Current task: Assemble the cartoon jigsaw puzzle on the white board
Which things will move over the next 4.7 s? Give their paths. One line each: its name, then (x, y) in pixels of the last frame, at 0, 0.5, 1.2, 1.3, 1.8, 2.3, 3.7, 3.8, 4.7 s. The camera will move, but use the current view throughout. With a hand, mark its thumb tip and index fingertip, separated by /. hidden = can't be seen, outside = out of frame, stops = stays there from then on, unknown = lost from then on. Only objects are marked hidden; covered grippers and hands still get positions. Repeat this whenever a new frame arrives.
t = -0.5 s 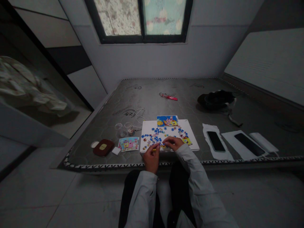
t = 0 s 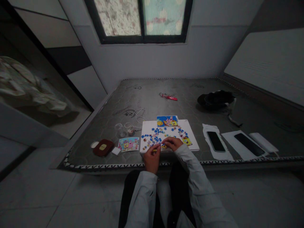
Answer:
small jigsaw piece: (159, 146) (159, 145) (157, 145) (157, 145) (157, 145) (158, 145) (164, 156) (166, 158) (172, 181)
left hand: (160, 147)/(160, 145) (160, 147)/(160, 145) (158, 147)/(158, 145) (158, 147)/(158, 145) (159, 147)/(158, 145) (158, 147)/(158, 145) (162, 155)/(163, 153) (164, 158)/(165, 156) (174, 187)/(172, 179)
right hand: (165, 143)/(162, 144) (165, 142)/(162, 144) (177, 138)/(176, 136) (178, 138)/(177, 135) (180, 138)/(179, 136) (174, 140)/(172, 139) (169, 161)/(166, 159) (170, 166)/(167, 162) (173, 182)/(172, 176)

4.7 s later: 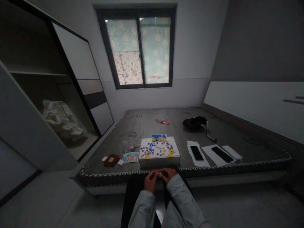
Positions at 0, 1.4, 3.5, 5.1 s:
small jigsaw piece: (159, 174) (161, 181) (169, 179) (166, 181)
left hand: (159, 172)/(159, 172) (159, 181)/(161, 179) (171, 182)/(168, 181) (166, 182)/(166, 181)
right hand: (160, 175)/(160, 172) (159, 185)/(161, 182) unknown

